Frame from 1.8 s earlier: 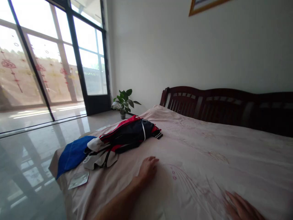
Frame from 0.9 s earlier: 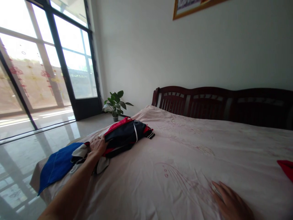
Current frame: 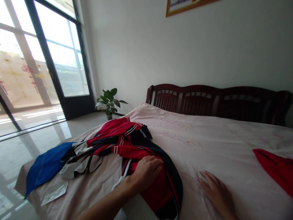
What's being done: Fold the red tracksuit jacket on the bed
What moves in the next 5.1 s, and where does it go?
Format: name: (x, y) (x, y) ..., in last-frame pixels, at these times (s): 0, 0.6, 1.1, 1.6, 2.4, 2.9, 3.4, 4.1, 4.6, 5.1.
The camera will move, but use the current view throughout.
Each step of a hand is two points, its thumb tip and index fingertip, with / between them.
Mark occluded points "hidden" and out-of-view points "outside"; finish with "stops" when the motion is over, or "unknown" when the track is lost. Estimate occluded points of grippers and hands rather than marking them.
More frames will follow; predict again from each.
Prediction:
red tracksuit jacket with navy sleeves: (153, 180) (152, 177) (152, 177) (152, 177) (152, 177) (154, 172) (185, 180) (208, 149) (212, 161) (203, 177)
left hand: (161, 167)/(164, 164) (145, 165)/(147, 153) (144, 165)/(147, 152) (145, 165)/(147, 153) (145, 165)/(148, 153) (139, 160)/(144, 154) (139, 173)/(151, 165) (136, 110)/(136, 111) (163, 88)/(162, 85) (166, 168)/(164, 158)
right hand: (202, 179)/(200, 173) (202, 179)/(200, 173) (202, 178)/(200, 173) (202, 179)/(200, 173) (185, 170)/(182, 164) (173, 151)/(170, 148) (245, 189)/(241, 188) outside (284, 131)/(276, 126) (255, 206)/(257, 198)

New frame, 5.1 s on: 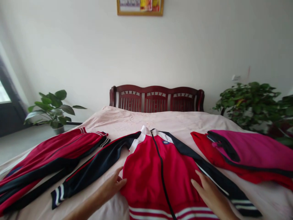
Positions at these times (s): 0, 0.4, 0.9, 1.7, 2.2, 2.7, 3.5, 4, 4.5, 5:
red tracksuit jacket with navy sleeves: (161, 171) (157, 170) (154, 173) (148, 178) (147, 181) (148, 189) (164, 180) (167, 182) (166, 184) (155, 182)
left hand: (127, 179)/(125, 167) (127, 167)/(124, 155) unknown

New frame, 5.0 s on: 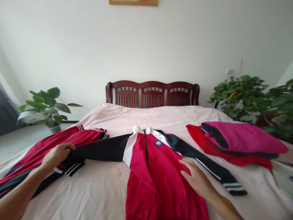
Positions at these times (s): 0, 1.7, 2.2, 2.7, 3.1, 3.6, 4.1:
red tracksuit jacket with navy sleeves: (153, 171) (145, 175) (178, 157) (146, 145) (147, 146) (147, 151) (154, 152)
left hand: (73, 147)/(75, 146) (144, 149)/(141, 146) (139, 129)/(142, 129) (110, 133)/(108, 132) (103, 188)/(112, 168) (108, 167)/(112, 180) (133, 161)/(134, 175)

